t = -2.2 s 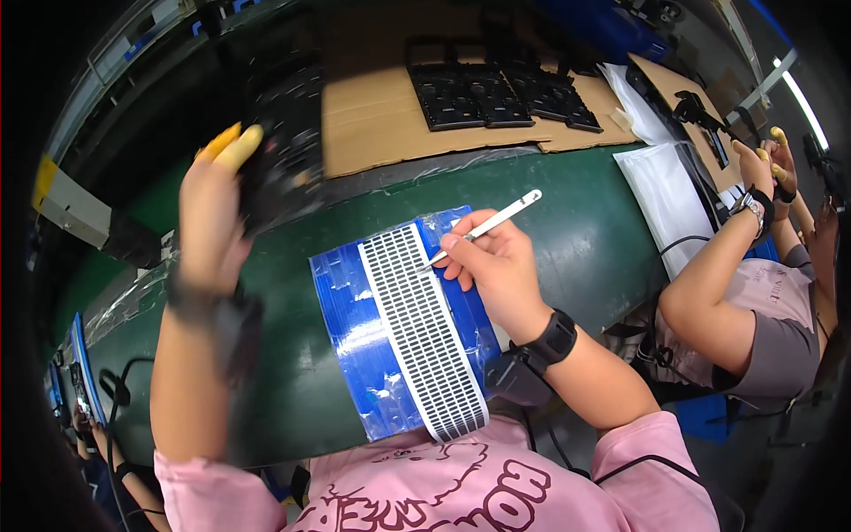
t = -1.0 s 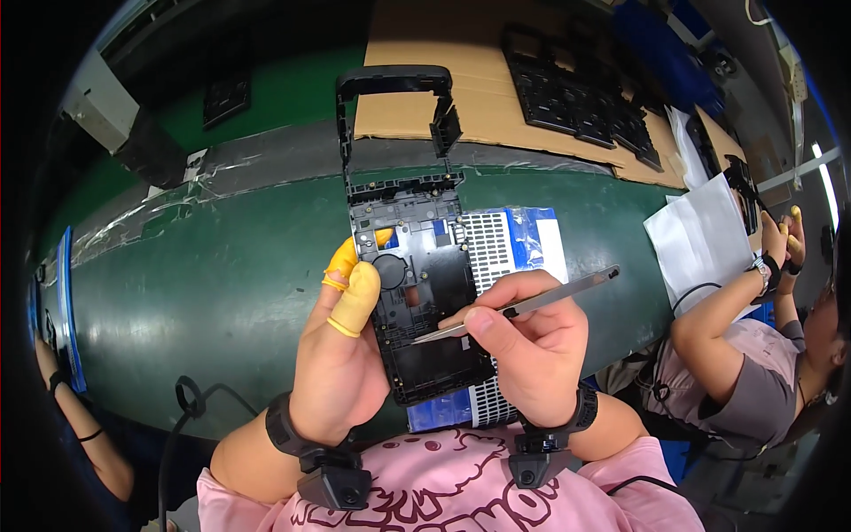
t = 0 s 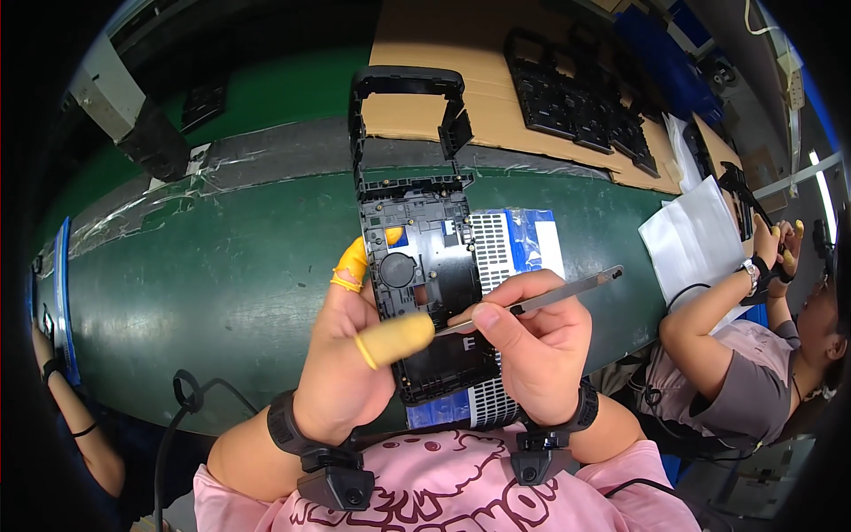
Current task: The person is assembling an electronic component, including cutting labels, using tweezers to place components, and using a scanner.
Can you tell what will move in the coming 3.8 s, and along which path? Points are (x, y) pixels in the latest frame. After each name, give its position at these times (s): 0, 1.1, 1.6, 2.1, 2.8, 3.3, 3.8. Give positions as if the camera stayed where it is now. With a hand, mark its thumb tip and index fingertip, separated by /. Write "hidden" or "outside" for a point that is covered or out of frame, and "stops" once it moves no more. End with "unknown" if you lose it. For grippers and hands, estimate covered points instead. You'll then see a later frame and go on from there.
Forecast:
metal tweezers: (527, 305) (562, 245) (514, 281) (510, 287) (513, 285) (638, 292) (655, 315)
black plastic device housing: (423, 266) (378, 273) (425, 283) (426, 284) (428, 284) (378, 184) (315, 63)
left hand: (409, 296)/(395, 229) (317, 245)/(347, 218) (366, 263)/(397, 233) unknown
right hand: (481, 318)/(491, 297) (533, 248)/(535, 241) (474, 295)/(481, 273) (470, 299)/(480, 273) (473, 298)/(482, 276) (630, 286)/(632, 282) (642, 309)/(645, 303)

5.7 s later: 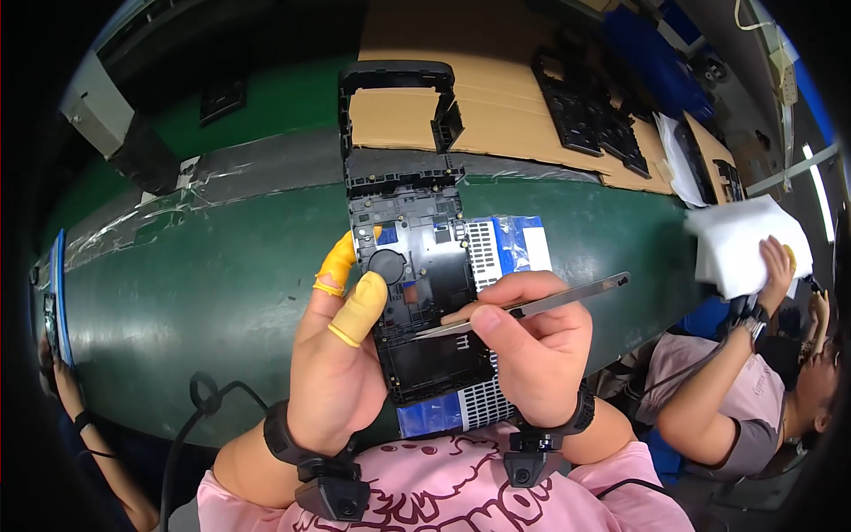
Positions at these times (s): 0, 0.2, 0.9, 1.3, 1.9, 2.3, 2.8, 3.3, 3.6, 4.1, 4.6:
metal tweezers: (521, 309) (518, 310) (517, 304) (564, 251) (552, 249) (536, 295) (510, 287) (508, 282) (508, 285) (647, 314) (637, 326)
black plastic device housing: (415, 266) (410, 268) (408, 266) (396, 250) (394, 263) (412, 278) (399, 281) (401, 278) (402, 276) (344, 165) (193, 110)
left hand: (375, 273)/(377, 226) (373, 273)/(374, 227) (409, 319)/(383, 225) (382, 338)/(340, 211) (346, 257)/(354, 226) (361, 271)/(376, 233) (364, 279)/(384, 235) unknown
right hand: (474, 324)/(481, 294) (476, 322)/(482, 292) (468, 319)/(476, 294) (538, 248)/(542, 235) (526, 249)/(528, 240) (494, 306)/(502, 274) (470, 297)/(477, 271) (471, 293)/(474, 267) (475, 292)/(480, 269) (636, 301)/(639, 297) (622, 322)/(625, 316)

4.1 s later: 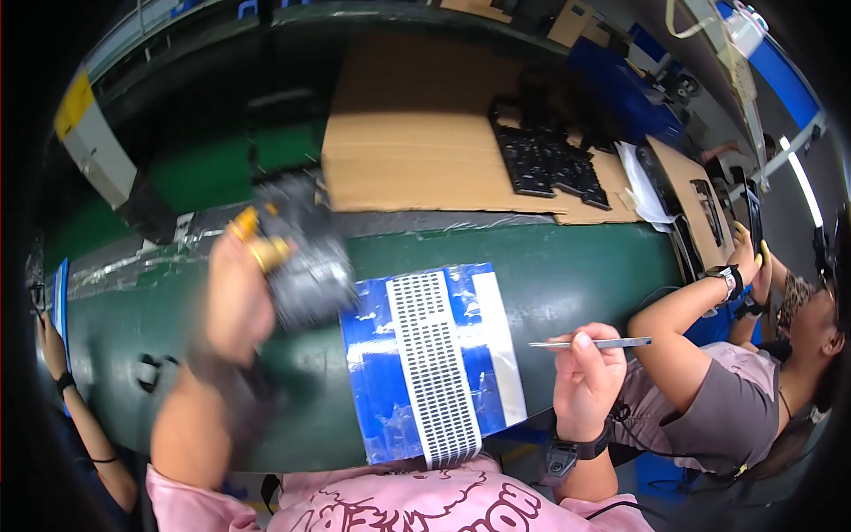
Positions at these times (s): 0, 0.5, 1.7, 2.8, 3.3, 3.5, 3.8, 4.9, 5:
metal tweezers: (590, 344) (590, 356) (473, 294) (431, 352) (430, 353) (428, 354) (441, 350) (501, 312) (501, 317)
black plastic device housing: (300, 237) (179, 183) (179, 183) (179, 183) (179, 183) (179, 183) (179, 183) hidden hidden
black plastic device housing: (523, 157) (523, 157) (317, 317) (342, 331) (339, 333) (337, 335) (351, 324) (333, 342) (325, 326)
left hand: (281, 238)/(282, 210) (406, 123)/(387, 117) (267, 322)/(265, 281) (305, 322)/(319, 289) (304, 322)/(320, 290) (306, 326)/(319, 291) (357, 393)/(319, 293) (245, 327)/(288, 301) (236, 313)/(271, 294)
right hand: (577, 334)/(581, 329) (574, 354)/(577, 348) (445, 300)/(447, 296) (400, 368)/(401, 348) (397, 366)/(398, 346) (395, 367)/(396, 347) (394, 363)/(393, 353) (462, 319)/(464, 312) (467, 324)/(467, 315)

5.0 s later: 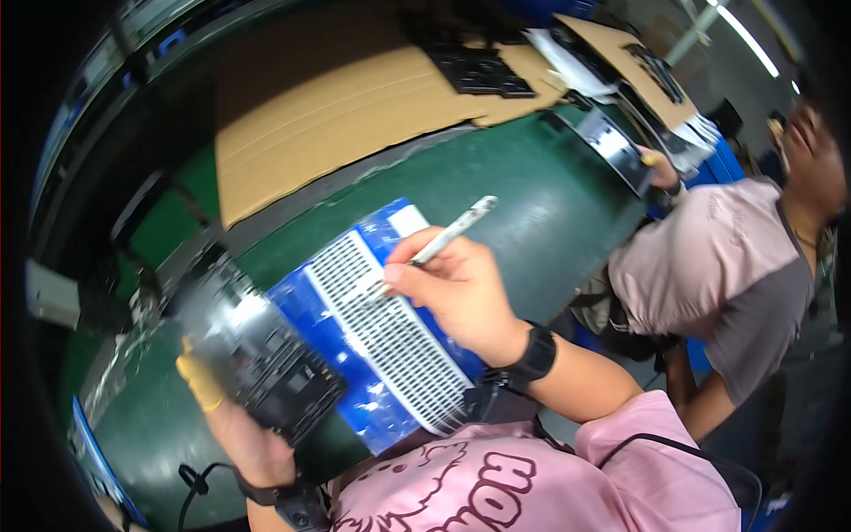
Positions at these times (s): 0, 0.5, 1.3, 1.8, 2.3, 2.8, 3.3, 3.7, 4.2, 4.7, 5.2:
metal tweezers: (428, 250) (388, 248) (376, 246) (374, 248) (375, 250) (372, 264) (333, 313) (335, 308) (334, 307) (495, 256) (562, 261)
black plastic device housing: (246, 339) (247, 345) (235, 340) (224, 340) (229, 340) (238, 342) (273, 343) (273, 343) (273, 344) (275, 351) (149, 207)
left hand: (181, 363)/(207, 328) (185, 358)/(216, 316) (178, 361)/(196, 315) (181, 360)/(192, 313) (184, 356)/(191, 316) (198, 355)/(203, 316) (229, 351)/(244, 309) (229, 350)/(242, 308) (229, 351)/(242, 309) (272, 382)/(240, 318) (161, 217)/(139, 210)
right hand: (391, 273)/(389, 263) (363, 265)/(363, 260) (348, 274)/(348, 269) (351, 275)/(349, 268) (348, 277)/(344, 272) (351, 280)/(348, 266) (308, 339)/(304, 315) (311, 333)/(307, 310) (308, 331)/(305, 311) (470, 260)/(472, 239) (541, 264)/(541, 254)

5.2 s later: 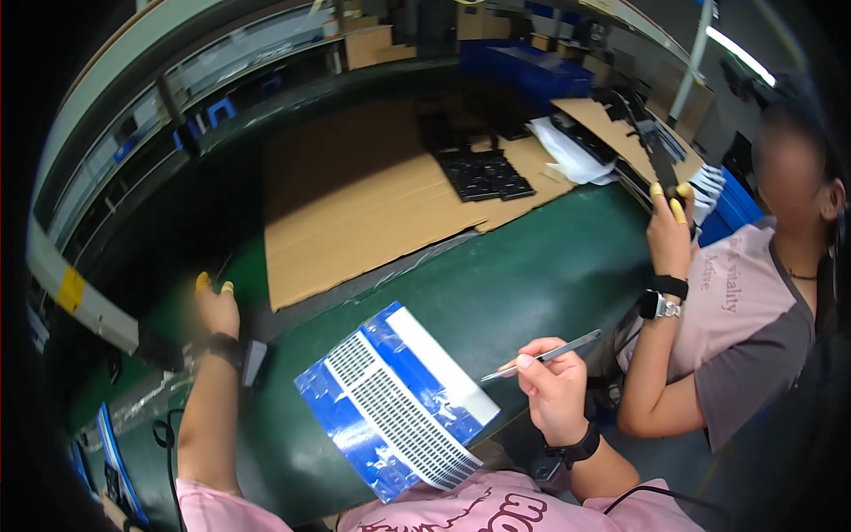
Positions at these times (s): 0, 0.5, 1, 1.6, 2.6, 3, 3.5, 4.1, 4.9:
metal tweezers: (543, 356) (480, 377) (483, 376) (487, 370) (408, 324) (410, 324) (402, 336) (362, 397) (364, 391)
black plastic device housing: (467, 172) (467, 172) (429, 209) (308, 328) (276, 392) (267, 385) (269, 394) stops
left hand: (223, 284)/(204, 273) (438, 175)/(415, 178) (396, 200)/(388, 207) (279, 313)/(288, 284) (258, 403)/(259, 375) (271, 405)/(260, 369) (277, 405)/(268, 371) (280, 404)/(277, 370) (314, 434)/(270, 369)
right hand: (523, 359)/(525, 350) (457, 391)/(451, 381) (456, 391)/(454, 383) (463, 382)/(464, 374) (389, 335)/(391, 328) (392, 333)/(392, 324) (387, 343)/(388, 332) (344, 414)/(341, 394) (345, 402)/(342, 384)

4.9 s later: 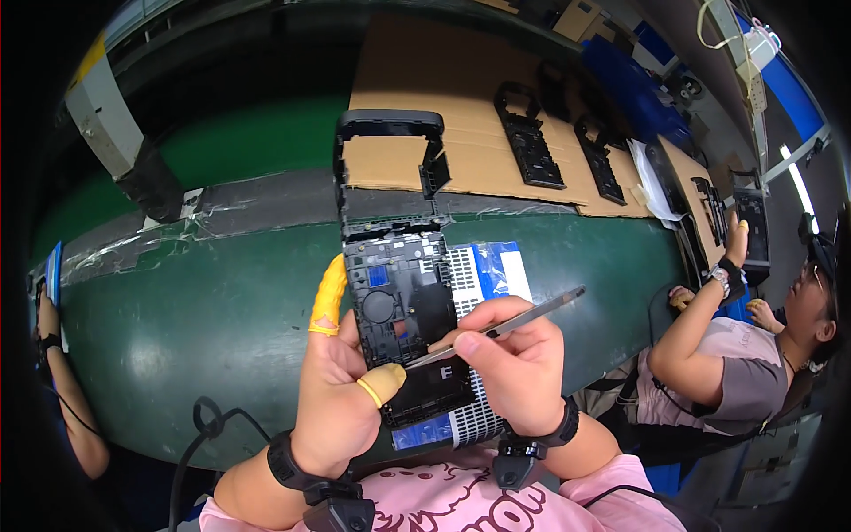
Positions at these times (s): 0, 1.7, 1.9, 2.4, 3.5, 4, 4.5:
metal tweezers: (497, 330) (534, 331) (522, 331) (513, 324) (515, 327) (630, 357) (642, 387)
black plastic device housing: (404, 306) (437, 316) (431, 317) (428, 317) (422, 325) (382, 261) (306, 112)
left hand: (405, 371)/(353, 260) (402, 337)/(402, 292) (399, 347)/(398, 293) (393, 347)/(400, 298) (387, 345)/(386, 302) (349, 257)/(353, 230) (411, 121)/(380, 117)
right hand: (462, 337)/(466, 312) (497, 340)/(505, 317) (485, 336)/(496, 314) (472, 333)/(482, 309) (481, 332)/(487, 311) (620, 357)/(625, 341) (614, 390)/(618, 374)

